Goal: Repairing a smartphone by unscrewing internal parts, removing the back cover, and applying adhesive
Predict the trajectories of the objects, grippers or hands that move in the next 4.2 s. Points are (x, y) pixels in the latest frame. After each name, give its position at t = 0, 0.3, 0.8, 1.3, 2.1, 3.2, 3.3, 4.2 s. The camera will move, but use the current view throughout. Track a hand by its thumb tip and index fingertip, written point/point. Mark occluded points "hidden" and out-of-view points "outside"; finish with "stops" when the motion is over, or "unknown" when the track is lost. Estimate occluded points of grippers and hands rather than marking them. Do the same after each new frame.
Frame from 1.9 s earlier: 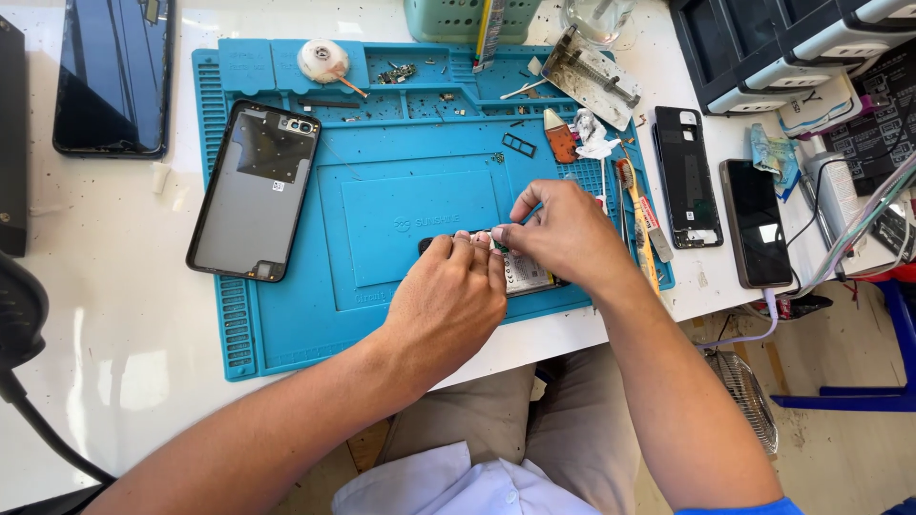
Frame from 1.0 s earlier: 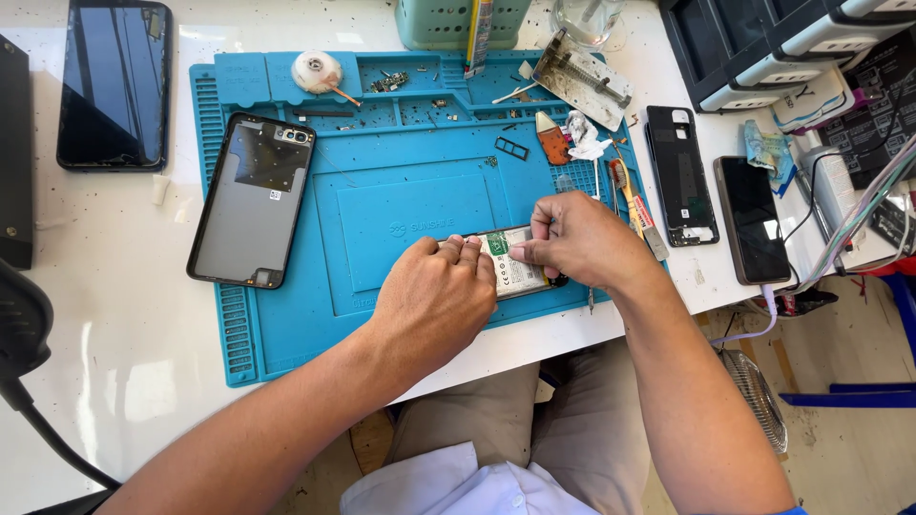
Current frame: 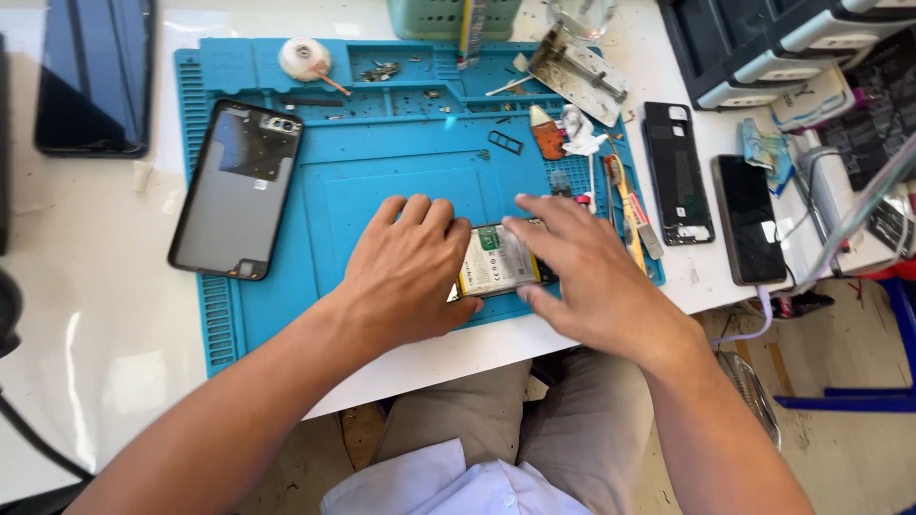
smartphone body: (484, 262) (475, 271) (498, 295) (502, 234) (461, 221) (446, 219) (439, 217) (437, 220)
dark purple Oppo back cover: (236, 189) (236, 189) (236, 189) (236, 189) (236, 189) (519, 196) (516, 212) (490, 233)
left hand: (479, 304)/(450, 245) (489, 317)/(445, 255) (482, 327)/(475, 266) (535, 300)/(527, 216) (455, 184)/(491, 201) (418, 176)/(492, 193) (421, 183)/(490, 193) (449, 205)/(499, 207)
right hand: (527, 292)/(505, 225) (509, 311)/(481, 237) (508, 348)/(487, 258) (484, 303)/(526, 223) (238, 269)/(221, 265) (551, 313)/(554, 259) (543, 317)/(543, 278) (486, 329)/(530, 257)

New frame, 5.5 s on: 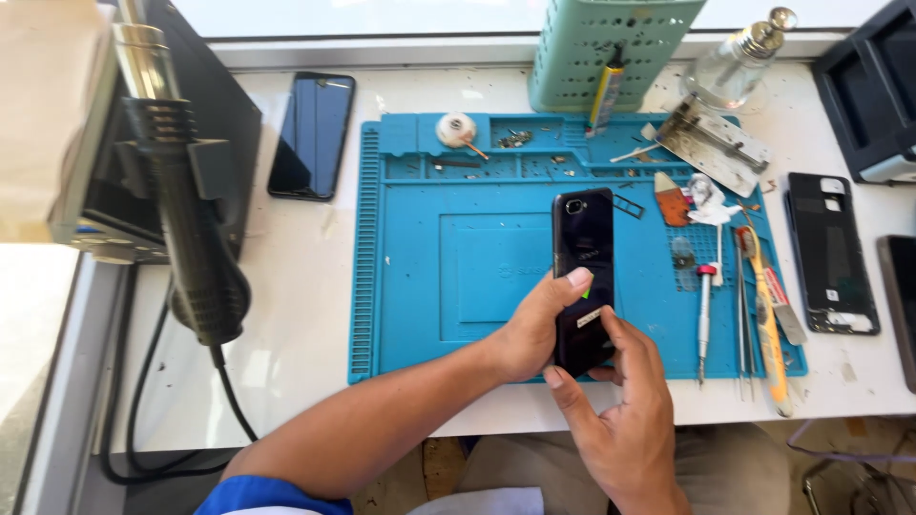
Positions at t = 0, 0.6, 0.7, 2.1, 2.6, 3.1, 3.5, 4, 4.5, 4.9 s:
smartphone body: (580, 280) (565, 265) (567, 268) (566, 272) (566, 285) (577, 297) (592, 317) (606, 327) (627, 344) (627, 335)
dark purple Oppo back cover: (584, 280) (565, 265) (567, 268) (563, 271) (563, 284) (575, 296) (591, 317) (605, 327) (627, 344) (627, 335)
left hand: (584, 274)/(595, 289) (552, 245)/(600, 227) (556, 249)/(603, 234) (552, 231)/(566, 259) (560, 243)/(570, 270) (573, 255)/(565, 286) (595, 277)/(577, 302) (613, 299)/(600, 308) (635, 333)/(609, 338) (627, 335)/(606, 332)
right hand: (557, 372)/(606, 309) (577, 362)/(559, 347) (570, 357)/(551, 348) (569, 377)/(568, 394) (571, 383)/(590, 418) (579, 398)/(608, 432) (608, 369)/(628, 407) (635, 377)/(622, 375) (712, 336)/(687, 375) (718, 348)/(680, 330)

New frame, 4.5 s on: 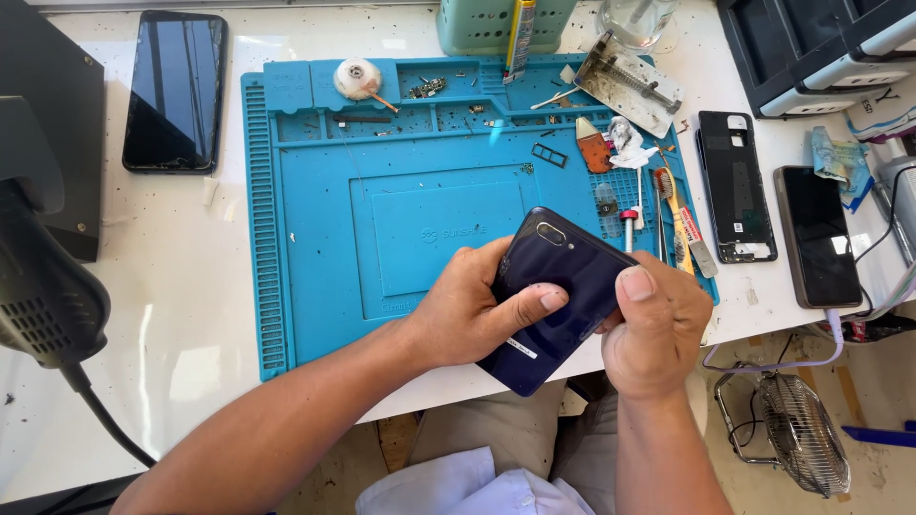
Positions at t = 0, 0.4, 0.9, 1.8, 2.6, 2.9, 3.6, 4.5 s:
smartphone body: (555, 299) (554, 290) (539, 271) (553, 265) (552, 270) (539, 278) (538, 290) (536, 286)
dark purple Oppo back cover: (555, 299) (554, 290) (539, 271) (553, 269) (552, 274) (540, 288) stops
left hand: (561, 288)/(536, 295) (553, 290)/(532, 290) (529, 273)/(514, 274) (530, 287)/(544, 254) (543, 277)/(544, 269) (530, 277)/(520, 281) (531, 279)/(501, 298) (529, 284)/(506, 292)
right hand: (635, 281)/(615, 321) (641, 292)/(605, 278) (601, 277)/(590, 271) (628, 262)/(616, 248) (560, 271)/(562, 248) (553, 277)/(552, 259) (557, 279)/(542, 276) (556, 287)/(550, 285)

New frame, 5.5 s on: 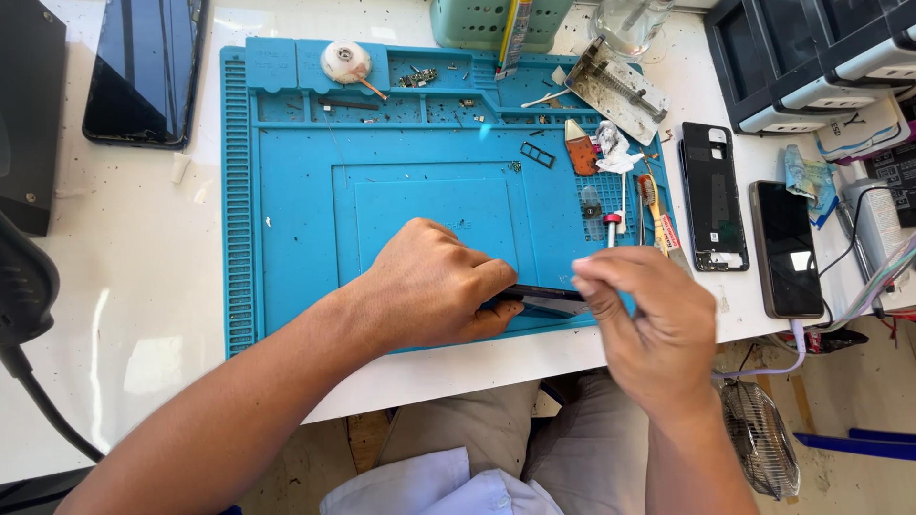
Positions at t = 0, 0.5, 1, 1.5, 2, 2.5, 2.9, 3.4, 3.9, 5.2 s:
smartphone body: (527, 295) (526, 310) (530, 322) (524, 317) (524, 302) (527, 241) (533, 231) (503, 196) (513, 205) (544, 258)
dark purple Oppo back cover: (530, 303) (527, 314) (530, 325) (524, 322) (524, 304) (527, 244) (533, 231) (498, 195) (508, 204) (544, 258)
left hand: (506, 297)/(487, 291) (516, 301)/(478, 307) (512, 312)/(476, 313) (505, 304)/(473, 308) (516, 299)/(475, 300) (510, 249)/(488, 232) (507, 229)/(484, 241) (473, 190)/(479, 187) (474, 191)/(501, 212) (539, 292)/(543, 256)
right hand: (577, 276)/(577, 275) (542, 304)/(534, 311) (557, 316)/(548, 324) (543, 325)/(538, 311) (636, 287)/(630, 283) (712, 356)/(718, 368) (821, 439)/(819, 432) outside (829, 375)/(822, 392) (581, 281)/(611, 250)

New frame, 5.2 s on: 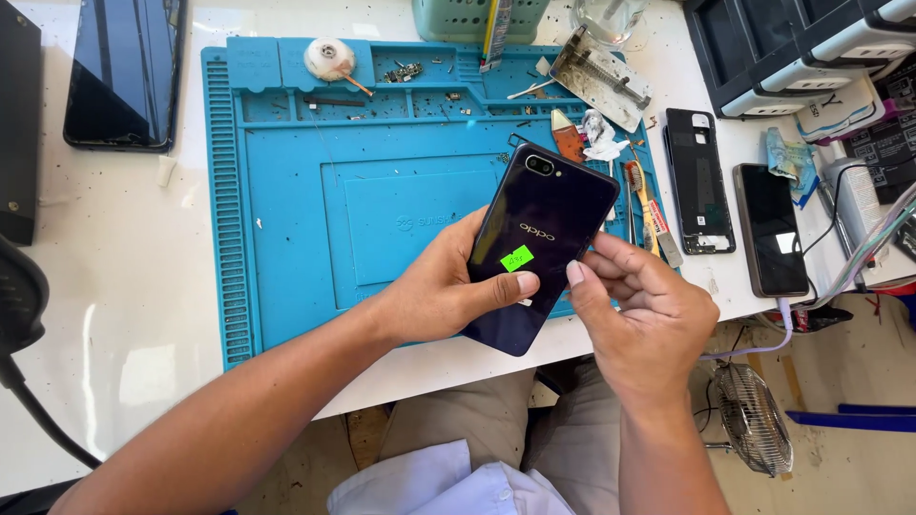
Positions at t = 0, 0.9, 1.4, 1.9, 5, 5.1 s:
smartphone body: (537, 248) (534, 244) (530, 279) (514, 263) (483, 214) (483, 221)
dark purple Oppo back cover: (537, 248) (534, 244) (530, 279) (511, 263) (480, 213) (481, 221)
left hand: (533, 281)/(535, 245) (523, 266)/(511, 257) (535, 289)/(532, 276) (506, 269)/(508, 260) (472, 230)/(481, 227) (477, 232)/(487, 228)
right hand: (575, 269)/(602, 237) (577, 248)/(577, 253) (605, 278)/(599, 287) (624, 295)/(634, 295) outside (913, 489)/(891, 438)

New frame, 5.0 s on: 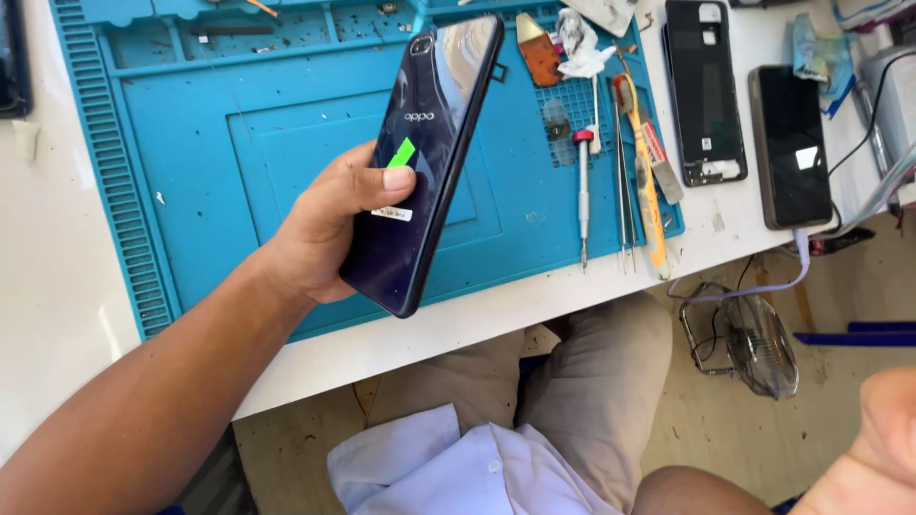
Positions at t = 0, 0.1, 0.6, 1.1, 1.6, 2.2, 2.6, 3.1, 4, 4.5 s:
smartphone body: (425, 166) (428, 175) (489, 217) (527, 256) (650, 333) (690, 366) (676, 363) (672, 336) (655, 334) (642, 354)
dark purple Oppo back cover: (421, 166) (425, 175) (489, 217) (527, 256) (648, 333) (686, 365) (668, 362) (665, 336) hidden hidden
black SIM card tray: (498, 72) (498, 72) (498, 72) (498, 72) (498, 72) (536, 126) (570, 174) (627, 256) hidden hidden
left hand: (411, 188)/(426, 183) (417, 190)/(437, 183) (462, 255)/(492, 207) (508, 285)/(451, 267) (481, 189)/(451, 189) (505, 80)/(473, 84) (489, 73)/(505, 50) (644, 279)/(622, 273) (626, 296)/(581, 314) (624, 330)/(652, 274)
right hand: outside outside (529, 303)/(522, 214) (539, 328)/(496, 258) (692, 391)/(612, 293) (705, 437)/(636, 306) (673, 433)/(638, 308) (634, 394)/(684, 300) (591, 380)/(693, 302) (595, 411)/(658, 304)

